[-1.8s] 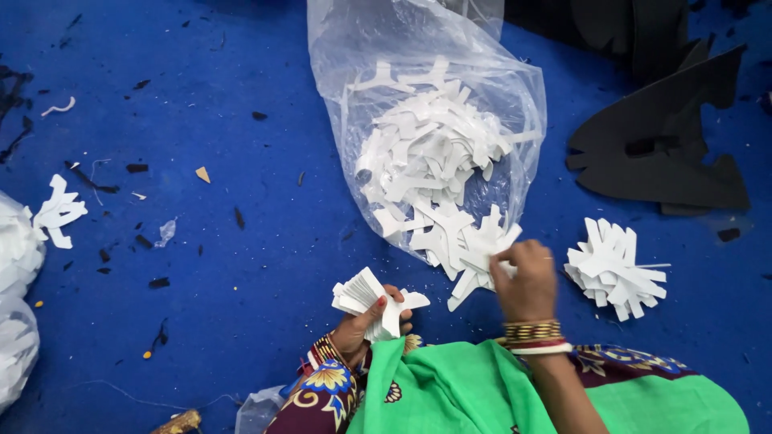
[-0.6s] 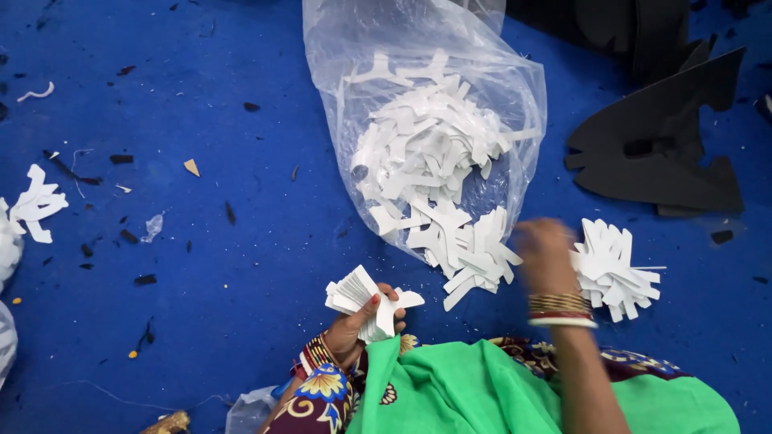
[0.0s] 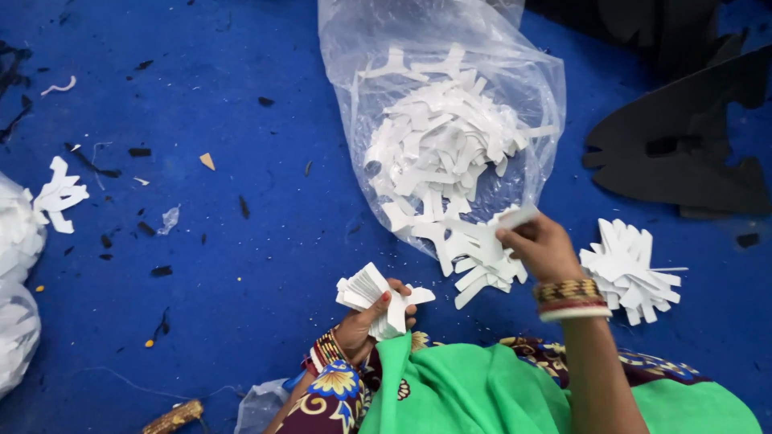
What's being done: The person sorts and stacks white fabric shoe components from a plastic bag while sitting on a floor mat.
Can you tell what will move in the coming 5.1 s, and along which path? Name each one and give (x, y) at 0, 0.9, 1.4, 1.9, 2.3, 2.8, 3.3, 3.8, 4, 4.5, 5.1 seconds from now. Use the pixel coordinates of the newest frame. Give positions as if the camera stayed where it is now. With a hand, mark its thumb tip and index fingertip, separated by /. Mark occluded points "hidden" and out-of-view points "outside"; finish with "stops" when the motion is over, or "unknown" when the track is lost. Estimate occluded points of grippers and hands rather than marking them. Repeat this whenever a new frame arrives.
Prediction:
white Y-shaped fabric piece: hidden hidden (488, 249) (498, 258) (429, 299) hidden hidden hidden hidden hidden hidden
white Y-shaped fabric piece: hidden hidden hidden hidden hidden hidden hidden hidden (501, 244) (514, 254) (610, 241)
right hand: (500, 234)/(503, 222) (509, 249)/(512, 237) (472, 261)/(478, 247) (515, 270)/(522, 266) (451, 299)/(442, 293) (490, 270)/(503, 245) (494, 272)/(503, 256) (489, 271)/(499, 244) (493, 269)/(506, 257) (518, 277)/(519, 266) (625, 256)/(625, 248)

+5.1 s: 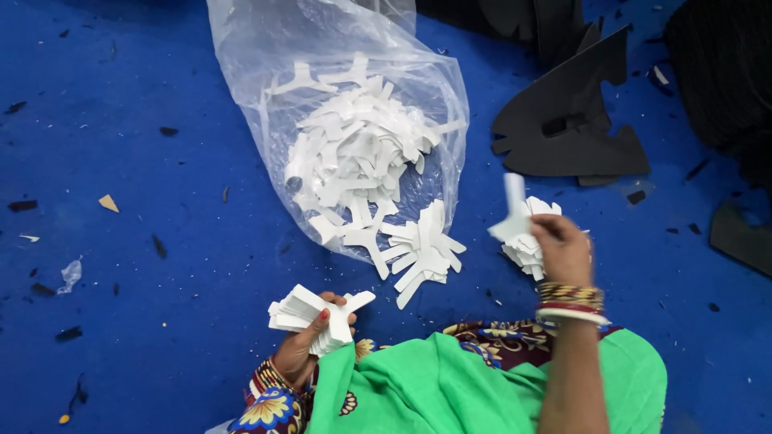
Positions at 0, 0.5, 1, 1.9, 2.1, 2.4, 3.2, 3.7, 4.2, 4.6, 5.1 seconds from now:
white Y-shaped fabric piece: (516, 217) (539, 235) hidden hidden hidden hidden hidden hidden hidden hidden hidden
white Y-shaped fabric piece: hidden (427, 246) (429, 262) hidden hidden hidden hidden hidden hidden hidden hidden
white Y-shaped fabric piece: hidden hidden hidden (423, 239) (426, 237) (425, 233) (431, 246) (440, 247) (542, 228) (538, 237) (538, 237)
right hand: (532, 228)/(531, 221) (425, 253)/(428, 238) (434, 266)/(450, 222) (427, 248)/(428, 224) (428, 250)/(423, 223) (433, 244)/(439, 227) (432, 258)/(445, 243) (460, 252)/(453, 242) (558, 237)/(554, 226) (421, 244)/(418, 231) (433, 246)/(433, 239)

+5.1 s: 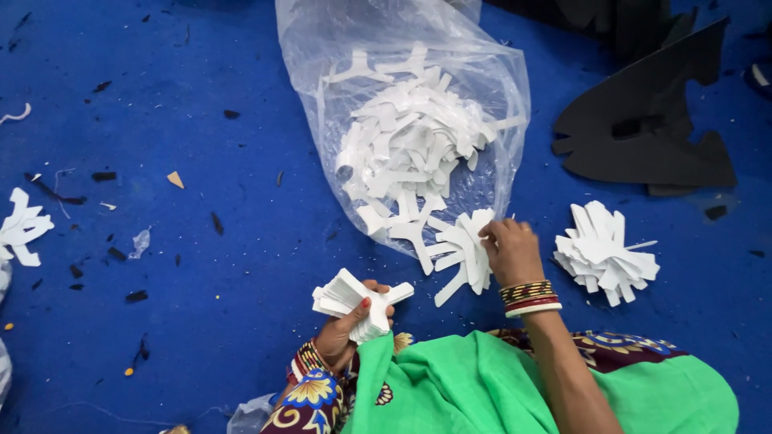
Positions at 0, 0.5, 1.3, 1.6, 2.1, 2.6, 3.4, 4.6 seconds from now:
white Y-shaped fabric piece: (480, 239) (529, 248) (607, 248) hidden hidden hidden hidden hidden
white Y-shaped fabric piece: hidden hidden (473, 237) (467, 235) (454, 250) (389, 301) (384, 300) hidden
white Y-shaped fabric piece: hidden hidden hidden hidden hidden (477, 238) (477, 238) (461, 247)
right hand: (484, 243)/(484, 235) (527, 248)/(534, 242) (497, 249)/(502, 243) (459, 252)/(479, 246) (473, 261)/(467, 253) (410, 288)/(402, 286) (420, 273)/(422, 262) (465, 252)/(464, 224)

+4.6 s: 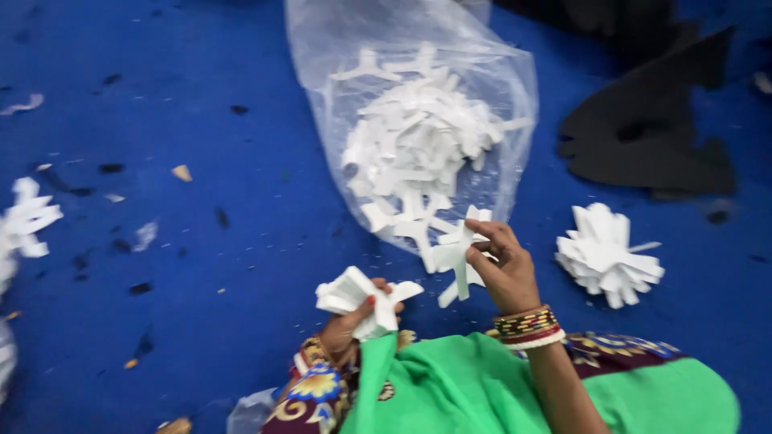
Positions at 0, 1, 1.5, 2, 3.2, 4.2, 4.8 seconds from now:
white Y-shaped fabric piece: (464, 247) (600, 232) (605, 243) hidden hidden hidden hidden
white Y-shaped fabric piece: hidden (480, 235) (476, 235) (528, 240) (605, 246) hidden hidden
white Y-shaped fabric piece: hidden hidden hidden (471, 253) (476, 249) (562, 235) (603, 246)
right hand: (468, 252)/(468, 225) (593, 247)/(600, 230) (497, 253)/(470, 228) (523, 236)/(533, 227) (493, 258)/(493, 247) (570, 238)/(563, 236) (489, 261)/(488, 254)

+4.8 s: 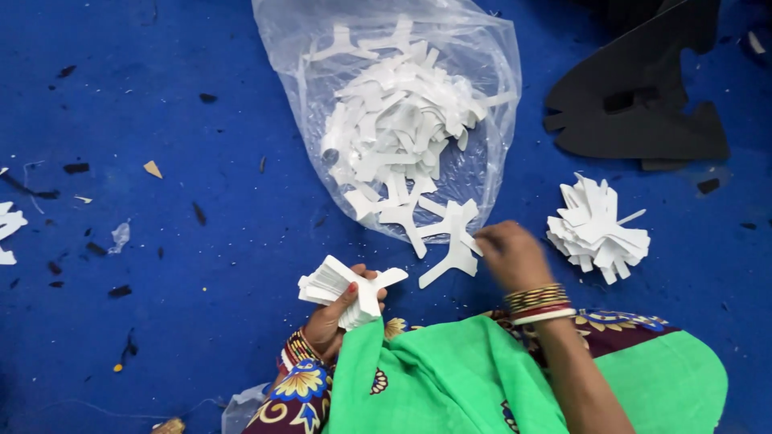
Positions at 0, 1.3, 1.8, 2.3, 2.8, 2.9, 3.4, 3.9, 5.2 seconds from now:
white Y-shaped fabric piece: (458, 257) (413, 265) (373, 290) (370, 285) (367, 282) (368, 283) hidden hidden hidden
white Y-shaped fabric piece: hidden hidden (458, 239) (458, 239) (458, 239) (458, 239) (458, 239) (458, 239) (447, 224)
right hand: (480, 243)/(480, 235) (424, 275)/(422, 265) (388, 297)/(387, 289) (369, 315)/(380, 297) (391, 311)/(393, 305) (410, 309)/(413, 307) (454, 248)/(463, 226) (448, 254)/(445, 228) (455, 238)/(444, 227)

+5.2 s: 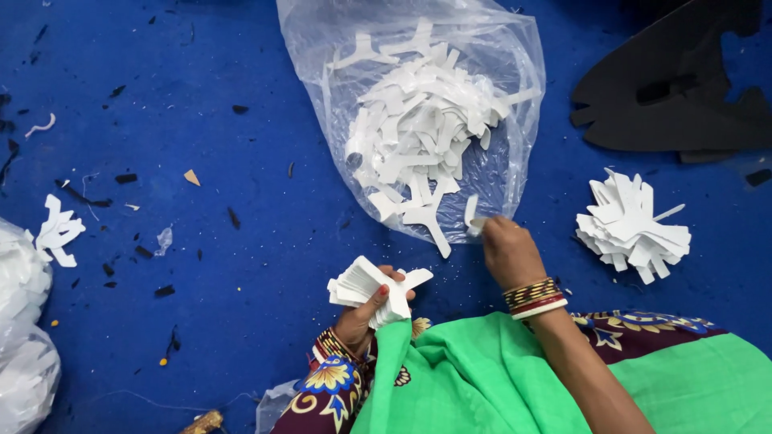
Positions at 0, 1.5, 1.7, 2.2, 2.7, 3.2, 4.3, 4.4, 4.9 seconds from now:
white Y-shaped fabric piece: (476, 221) (637, 213) (637, 213) (637, 213) hidden hidden hidden hidden hidden
white Y-shaped fabric piece: (427, 216) (452, 228) (502, 232) (469, 256) (631, 212) (625, 207) stops
right hand: (486, 235)/(475, 225) (463, 246)/(451, 218) (493, 246)/(501, 221) (476, 264)/(479, 247) (651, 225)/(651, 221) (424, 206)/(421, 164) (432, 218)/(395, 191) (425, 222)/(382, 196) (446, 206)/(442, 185)

